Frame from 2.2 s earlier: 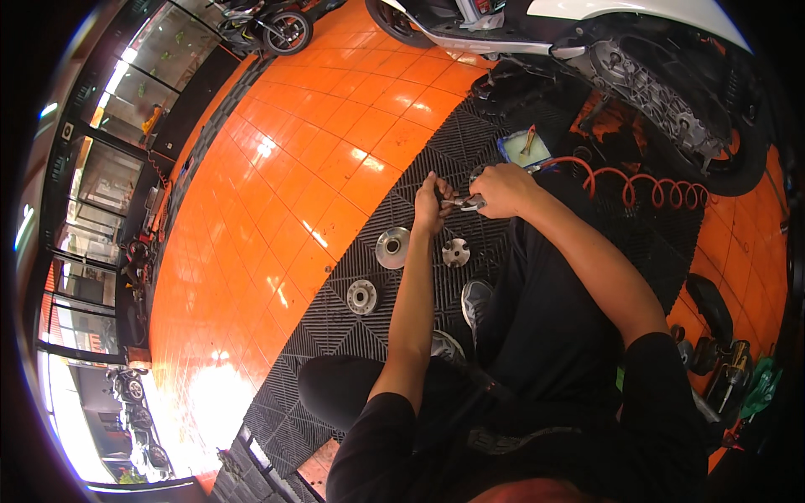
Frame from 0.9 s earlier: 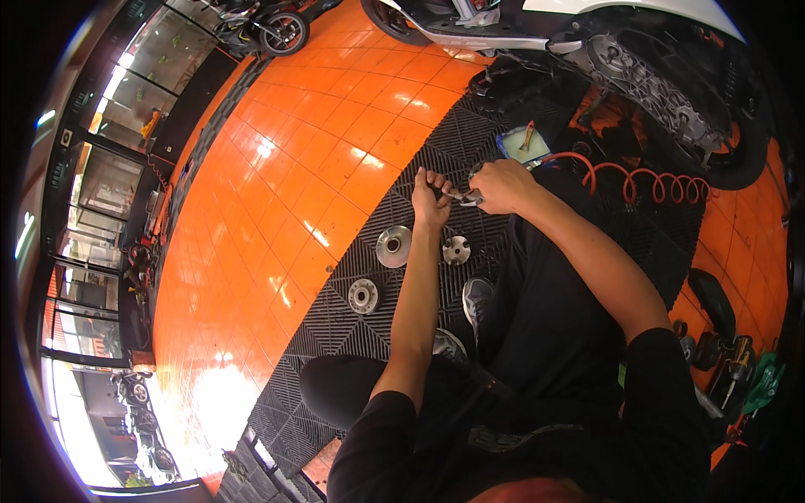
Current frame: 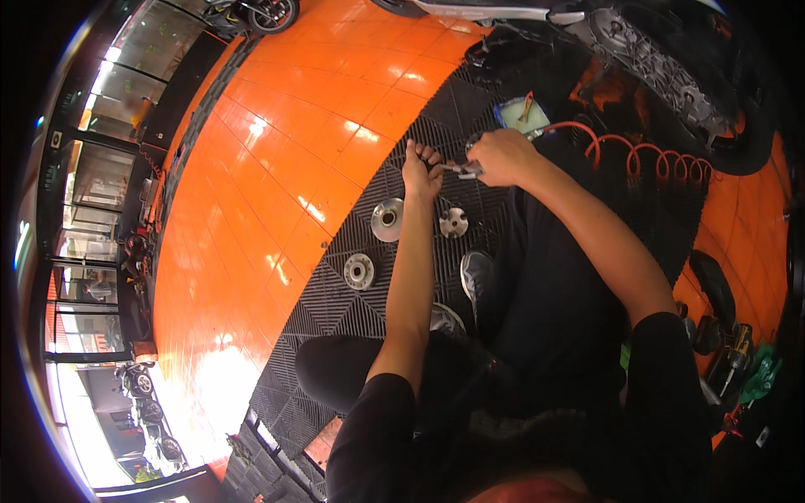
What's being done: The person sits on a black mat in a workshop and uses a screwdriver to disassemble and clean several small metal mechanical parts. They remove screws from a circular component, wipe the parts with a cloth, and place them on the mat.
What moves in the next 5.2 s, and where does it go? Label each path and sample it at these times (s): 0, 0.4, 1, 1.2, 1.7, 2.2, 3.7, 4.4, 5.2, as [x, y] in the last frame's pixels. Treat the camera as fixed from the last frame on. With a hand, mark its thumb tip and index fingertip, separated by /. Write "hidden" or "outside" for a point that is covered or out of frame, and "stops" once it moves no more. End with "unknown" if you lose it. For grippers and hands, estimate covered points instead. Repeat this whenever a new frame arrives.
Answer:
metal air blow gun with red coiled hose: [468, 170] [470, 172] [472, 171] [472, 170] [473, 172] [480, 167] [460, 165] [460, 145] [461, 147]
notched round metal ramp plate: [453, 223] [453, 223] [453, 223] [454, 219] [456, 207] [428, 156] [436, 154] [448, 152] [437, 154]
left hand: [408, 141]/[419, 151] [430, 177]/[437, 191] [453, 232]/[454, 241] [451, 229]/[453, 235] [446, 211]/[448, 222] [427, 164]/[431, 175] [431, 172]/[433, 184] [441, 167]/[441, 180] [433, 168]/[435, 181]
right hand: [485, 174]/[485, 167] [488, 176]/[483, 168] [487, 176]/[480, 168] [487, 176]/[480, 168] [487, 176]/[482, 168] [495, 172]/[493, 166] [465, 175]/[467, 162] [462, 156]/[466, 147] [465, 159]/[472, 150]

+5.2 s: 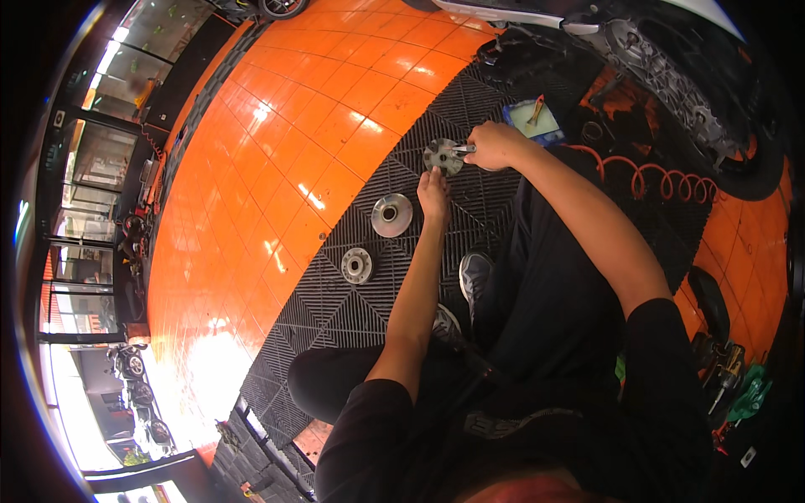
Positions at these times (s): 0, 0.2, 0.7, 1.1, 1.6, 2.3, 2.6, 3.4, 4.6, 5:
metal air blow gun with red coiled hose: [465, 148] [466, 149] [465, 162] [463, 165] [468, 163] [466, 156] [468, 155] [474, 148] [470, 156] [477, 149]
right hand: [469, 161]/[476, 151] [469, 163]/[474, 153] [471, 175]/[476, 162] [471, 179]/[474, 166] [486, 170]/[488, 159] [472, 167]/[478, 156] [475, 165]/[482, 154] [484, 160]/[493, 149] [480, 167]/[486, 157] [483, 161]/[491, 151]

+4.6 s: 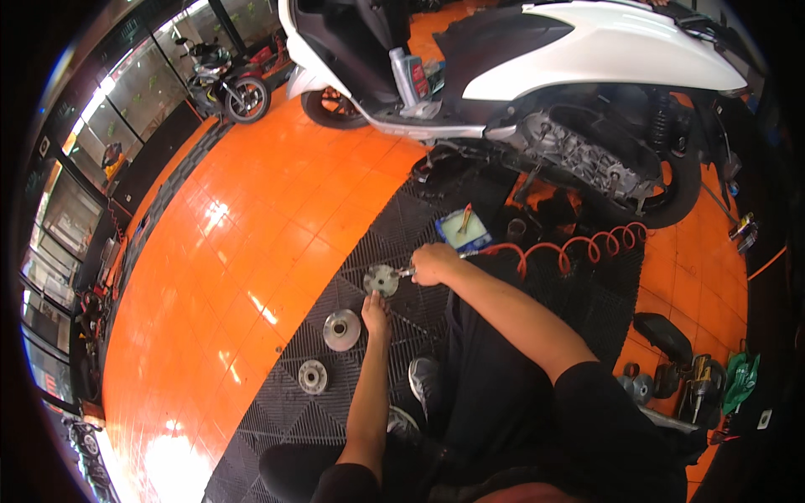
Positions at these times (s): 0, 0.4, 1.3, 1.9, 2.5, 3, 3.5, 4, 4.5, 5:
metal air blow gun with red coiled hose: [406, 272] [412, 265] [411, 272] [409, 280] [408, 282] [409, 265] [411, 234] [414, 224] [411, 255] [396, 274]
notched round metal ramp plate: [381, 280] [380, 277] [381, 278] [380, 278] [383, 278] [390, 273] [368, 257] [378, 246] [357, 275] [344, 290]
left hand: [375, 291]/[378, 299] [375, 288]/[378, 299] [376, 290]/[379, 301] [374, 289]/[378, 300] [377, 289]/[380, 301] [382, 284]/[386, 296] [362, 271]/[367, 283] [370, 262]/[369, 268] [331, 283]/[341, 274] [325, 299]/[335, 287]
right hand: [416, 281]/[421, 270] [418, 275]/[425, 265] [419, 281]/[426, 271] [417, 292]/[420, 281] [413, 291]/[414, 279] [409, 275]/[412, 263] [400, 246]/[408, 233] [402, 237]/[413, 230] [403, 272]/[404, 264] [393, 292]/[393, 280]

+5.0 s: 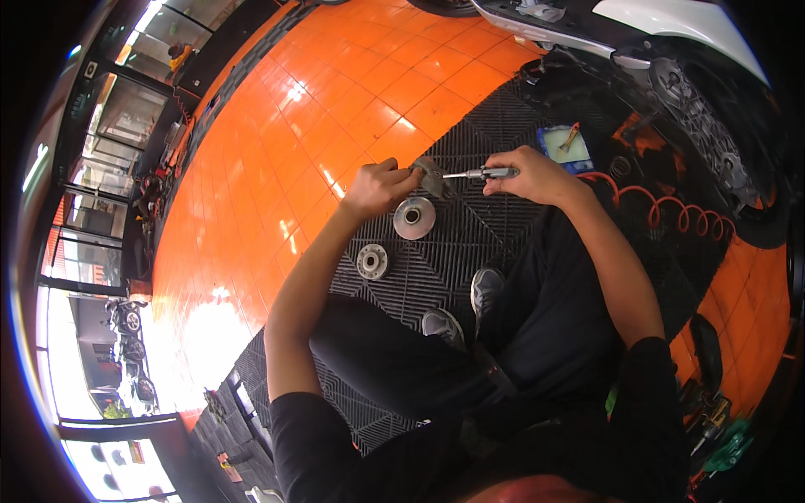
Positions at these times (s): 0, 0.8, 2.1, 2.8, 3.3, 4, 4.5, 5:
metal air blow gun with red coiled hose: [493, 172] [490, 182] [482, 163] [486, 163] [475, 179] [472, 177] [472, 174] [473, 168]
notched round metal ramp plate: [429, 176] [413, 180] [415, 194] [403, 185] [394, 181] [388, 177] [386, 177] [398, 192]
left hand: [405, 182]/[420, 171] [390, 184]/[401, 176] [389, 199]/[401, 190] [375, 192]/[389, 185] [369, 190]/[379, 180] [369, 187]/[379, 177] [369, 188]/[378, 179] [383, 202]/[388, 192]
right hand: [486, 191]/[488, 178] [483, 202]/[483, 195] [476, 185]/[481, 178] [479, 184]/[485, 176] [471, 200]/[475, 193] [467, 196]/[473, 187] stops

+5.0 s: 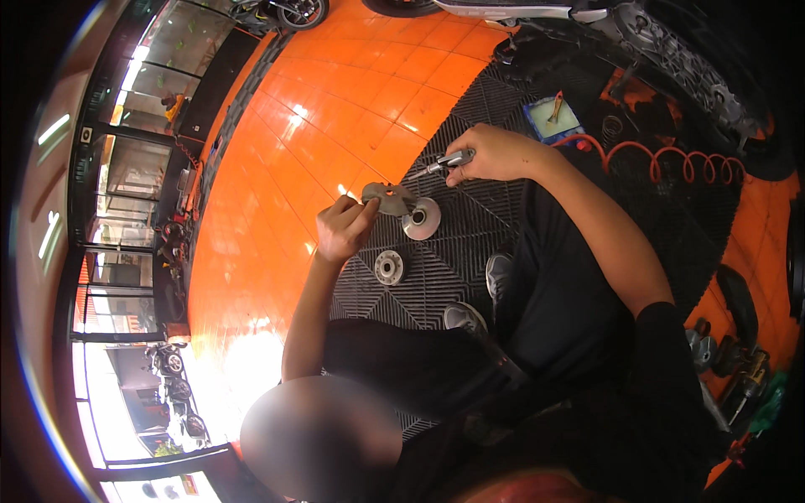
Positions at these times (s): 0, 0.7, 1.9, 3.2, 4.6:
metal air blow gun with red coiled hose: [452, 160] [451, 160] [455, 154] [459, 164] [629, 165]
notched round metal ramp plate: [387, 197] [391, 199] [398, 197] [379, 190] [414, 174]
left hand: [377, 209]/[377, 200] [376, 213]/[378, 200] [381, 206]/[382, 197] [360, 193]/[358, 204] [395, 172]/[391, 190]
right hand: [452, 185]/[460, 174] [453, 183]/[461, 174] [451, 177]/[462, 172] [451, 181]/[459, 169] [441, 191]/[416, 132]

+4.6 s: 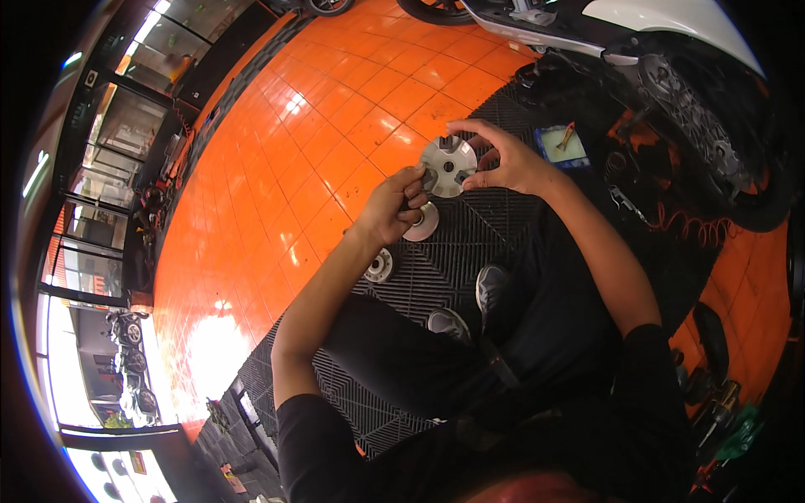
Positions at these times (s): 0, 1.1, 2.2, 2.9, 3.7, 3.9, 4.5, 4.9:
notched round metal ramp plate: [448, 166] [475, 162] [643, 392] [634, 415] [660, 407] stops
left hand: [417, 164]/[410, 180] [415, 131]/[423, 149] [421, 166]/[426, 165] [451, 162]/[461, 171] [651, 414]/[685, 396] [658, 412]/[693, 388] [634, 237]/[647, 243] [636, 245]/[648, 249]
right hand: [466, 190]/[450, 128] [482, 188]/[477, 136] [640, 385]/[656, 396] [631, 412]/[636, 428] [675, 373]/[673, 364] [666, 377]/[663, 369] [637, 420]/[642, 420] [637, 414]/[644, 411]

